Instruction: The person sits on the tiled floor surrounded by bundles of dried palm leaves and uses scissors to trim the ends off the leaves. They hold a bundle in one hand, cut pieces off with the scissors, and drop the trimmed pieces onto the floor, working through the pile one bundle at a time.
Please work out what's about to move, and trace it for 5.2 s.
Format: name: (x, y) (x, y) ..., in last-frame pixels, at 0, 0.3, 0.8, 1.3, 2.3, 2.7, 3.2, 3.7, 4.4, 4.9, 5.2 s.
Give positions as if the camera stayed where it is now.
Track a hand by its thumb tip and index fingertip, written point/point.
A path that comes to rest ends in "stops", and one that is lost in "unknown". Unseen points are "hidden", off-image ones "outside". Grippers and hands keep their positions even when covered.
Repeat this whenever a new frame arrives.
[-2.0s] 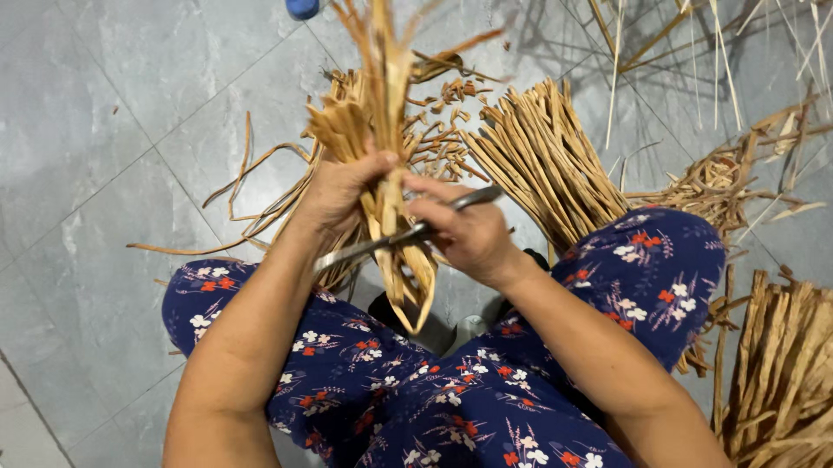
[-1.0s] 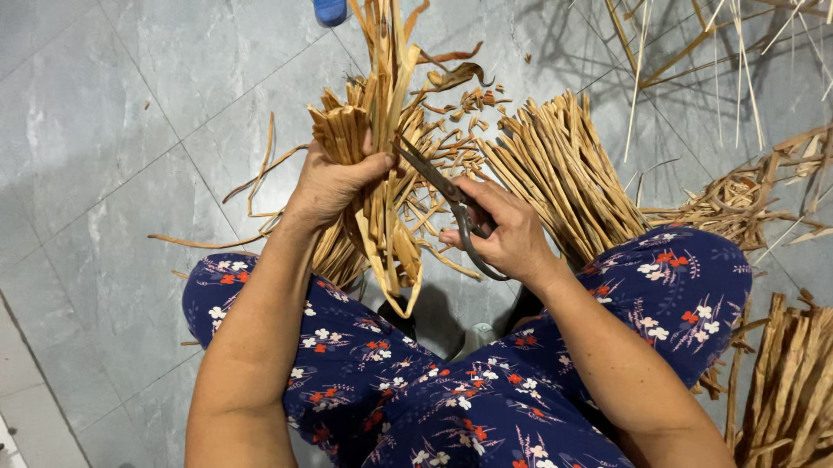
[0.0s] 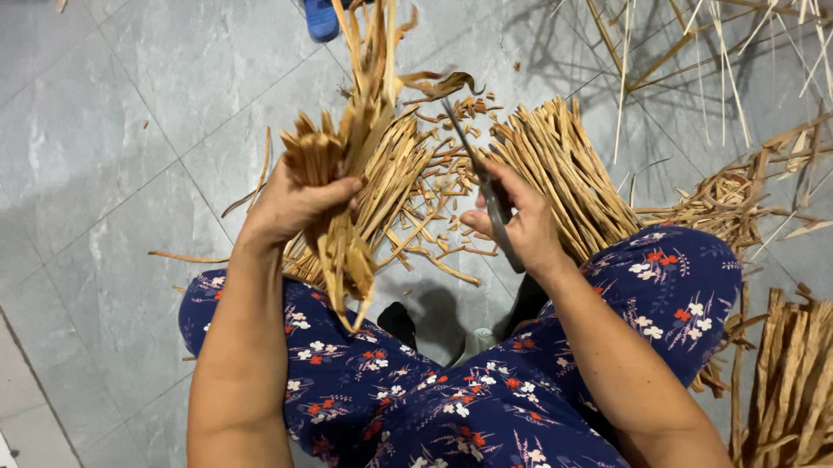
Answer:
dark metal scissors: (485, 185) (487, 179) (507, 166) (539, 151) (534, 157) (523, 163) (539, 157) (521, 168) (507, 187) (500, 184) (562, 140)
folded bundle of dried leaves: (345, 175) (372, 184) (371, 189) (382, 206) (372, 206) (375, 210) (368, 210) (368, 211) (358, 203) (363, 198) (353, 190)
left hand: (356, 185)/(345, 172) (372, 212)/(379, 184) (370, 213)/(369, 195) (367, 238)/(370, 219) (354, 241)/(364, 207) (363, 243)/(366, 221) (354, 232)/(362, 214) (371, 237)/(381, 218) (359, 218)/(365, 204) (364, 216)/(368, 204) (339, 220)/(354, 197)
right hand: (462, 220)/(481, 165) (465, 217)/(484, 157) (483, 198)/(493, 157) (511, 169)/(516, 140) (508, 179)/(512, 158) (499, 179)/(504, 161) (508, 172)/(517, 160) (489, 182)/(499, 151) (484, 210)/(499, 185) (472, 202)/(481, 179) (535, 153)/(538, 139)

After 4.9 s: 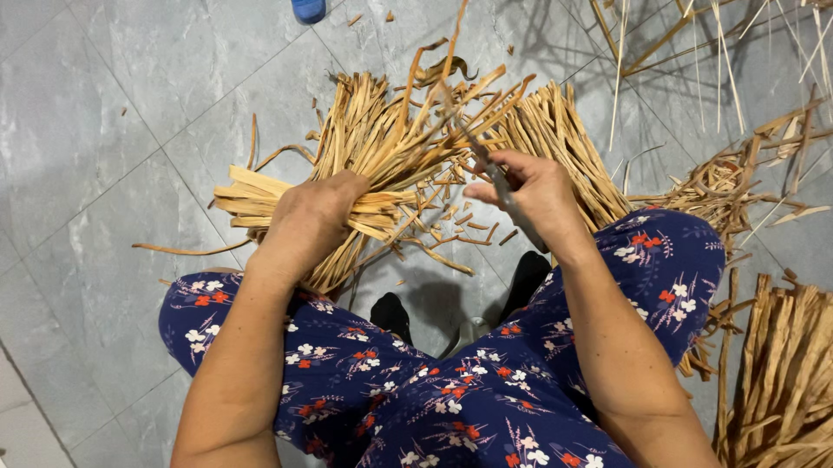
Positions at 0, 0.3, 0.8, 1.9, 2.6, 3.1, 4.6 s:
dark metal scissors: (495, 173) (559, 128) (551, 144) (539, 143) (523, 145) (498, 159) (503, 155)
folded bundle of dried leaves: (354, 189) (343, 181) (339, 176) (330, 182) (346, 198) (311, 215) (321, 223)
left hand: (355, 207)/(360, 194) (330, 212)/(345, 188) (330, 207)/(325, 187) (318, 218)/(310, 202) (333, 233)/(331, 213) (306, 255)/(283, 241) (310, 266)/(282, 251)
right hand: (466, 192)/(475, 168) (531, 141)/(534, 127) (521, 150)/(528, 142) (513, 157)/(514, 140) (497, 163)/(502, 157) (488, 169)/(474, 164) (491, 155)/(477, 163)

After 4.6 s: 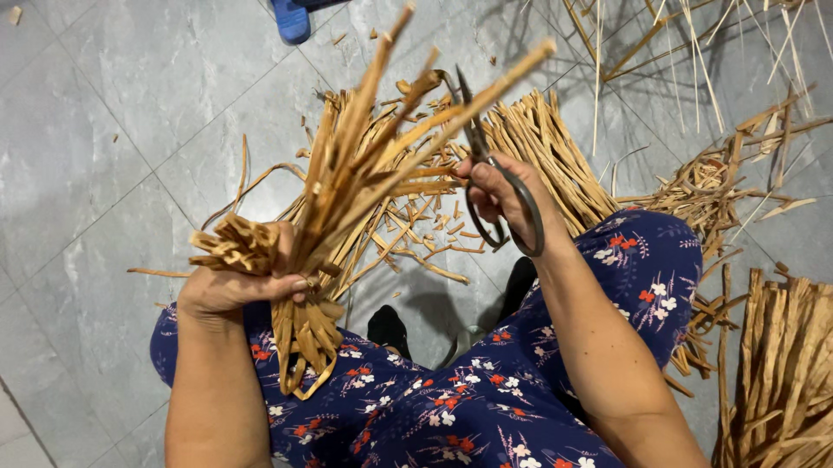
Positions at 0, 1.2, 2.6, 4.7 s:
dark metal scissors: (487, 165) (455, 183) (486, 162) hidden
folded bundle of dried leaves: (310, 241) (279, 240) (251, 203) hidden
left hand: (300, 284)/(272, 271) (282, 276)/(252, 268) (273, 170)/(264, 159) (291, 117)/(292, 88)
right hand: (475, 166)/(463, 174) (444, 184)/(434, 196) (452, 178)/(467, 160) (769, 153)/(803, 106)

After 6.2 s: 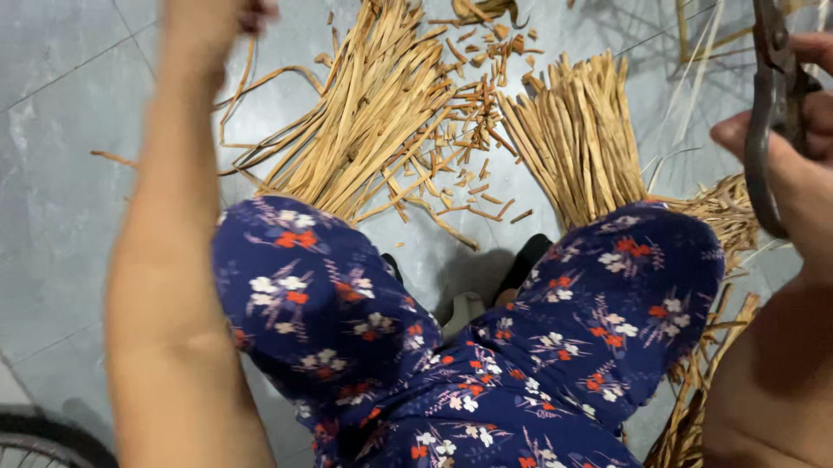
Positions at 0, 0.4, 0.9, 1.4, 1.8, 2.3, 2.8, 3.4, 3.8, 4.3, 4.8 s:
dark metal scissors: (776, 91) (555, 127) (567, 69) (620, 23) (591, 45) (569, 94) (556, 107) (546, 113) (543, 116) (551, 91) (540, 96)
wide dried leaf strip: hidden (342, 133) (362, 85) (454, 106) (491, 114) (444, 72) (457, 80) (449, 84) (448, 92) (429, 103) (438, 123)
left hand: outside/(273, 5) (346, 140)/(332, 133) (355, 117)/(351, 111) (404, 157)/(397, 150) (521, 79)/(515, 51) (481, 41)/(480, 18) (494, 66)/(502, 37) (482, 59)/(493, 43) (487, 80)/(490, 48) (451, 37)/(474, 9) (443, 31)/(457, 20)
right hand: (725, 134)/(780, 62) (550, 152)/(562, 91) (532, 91)/(550, 58) (570, 32)/(586, 2) (523, 75)/(549, 33) (520, 126)/(550, 53) (509, 144)/(542, 75) (504, 150)/(528, 106) (503, 143)/(524, 120) (502, 139)/(553, 59) (495, 141)/(543, 66)

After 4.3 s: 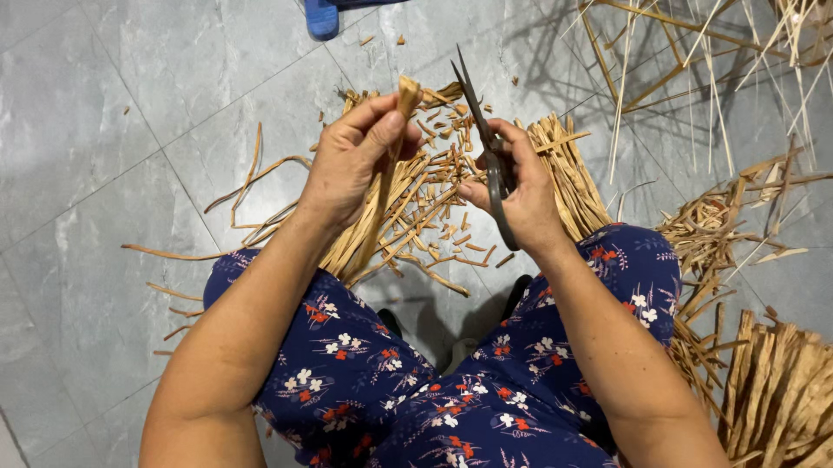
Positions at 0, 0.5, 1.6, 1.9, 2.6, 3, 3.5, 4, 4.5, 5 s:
dark metal scissors: (489, 149) (482, 154) (454, 155) (456, 155) (462, 167) (593, 141) (694, 137) (682, 121) (642, 127) (530, 159)
wide dried leaf strip: (391, 169) (401, 183) (435, 194) (441, 193) (440, 199) (387, 180) (437, 206) (520, 178) (483, 116) (421, 116)
thin dried leaf strip: (440, 198) (440, 198) (440, 198) (440, 198) (440, 198) (440, 198) (440, 198) (611, 72) (629, 51) (461, 104)
left hand: (399, 121)/(415, 100) (394, 117)/(405, 108) (427, 139)/(422, 130) (430, 133)/(428, 127) (435, 141)/(432, 140) (409, 101)/(404, 111) (500, 154)/(496, 152) (539, 173)/(545, 149) (516, 110)/(511, 103) (460, 101)/(460, 93)
right hand: (456, 191)/(487, 126) (451, 193)/(481, 132) (422, 194)/(458, 132) (423, 192)/(457, 133) (433, 191)/(450, 147) (564, 120)/(571, 112) (725, 100)/(700, 112) (694, 97)/(683, 84) (629, 121)/(646, 86) (509, 204)/(528, 137)

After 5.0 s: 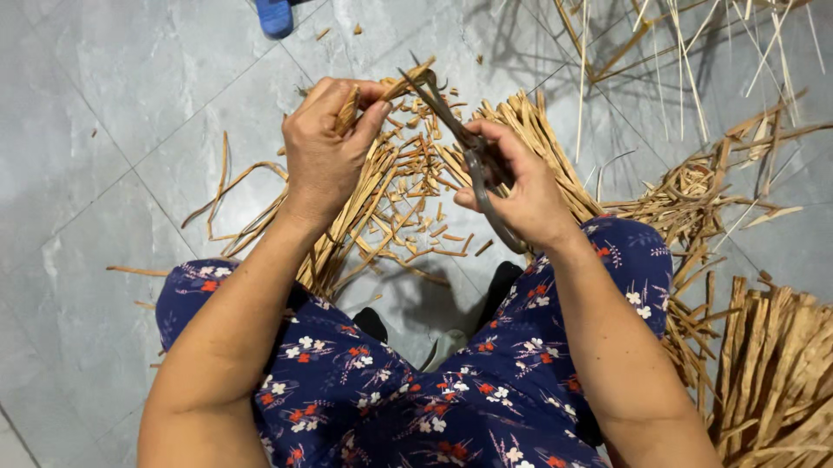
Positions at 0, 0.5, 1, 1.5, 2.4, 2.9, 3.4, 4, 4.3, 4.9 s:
dark metal scissors: (474, 149) (458, 155) (473, 150) (460, 150) (451, 147) (462, 123) (432, 141) (417, 157) (417, 157) (478, 112)
wide dried leaf strip: (345, 120) (341, 145) (174, 210) (168, 225) (333, 198) (347, 149) (369, 148) (367, 172) (366, 174) (398, 192)
thin dried leaf strip: (371, 107) (322, 153) (179, 218) (160, 228) (257, 171) (327, 130) (338, 150) (331, 196) (324, 198) (355, 216)
long dried leaf strip: hidden hidden hidden hidden (351, 200) (356, 181) (395, 172) (396, 183) (395, 189) (426, 198)
left hand: (384, 99)/(383, 91) (378, 129)/(373, 114) (53, 128)/(54, 125) (274, 138)/(263, 129) (360, 185)/(352, 184) (369, 108)/(372, 99) (382, 111)/(384, 98) (377, 132)/(381, 122) (372, 135)/(376, 121) (428, 162)/(431, 149)
right hand: (456, 199)/(471, 126) (444, 199)/(455, 134) (448, 166)/(457, 123) (435, 157)/(447, 119) (428, 163)/(446, 124) (436, 135)/(458, 100) (406, 180)/(435, 119) (396, 203)/(419, 134) (396, 196)/(419, 132) (444, 144)/(466, 89)

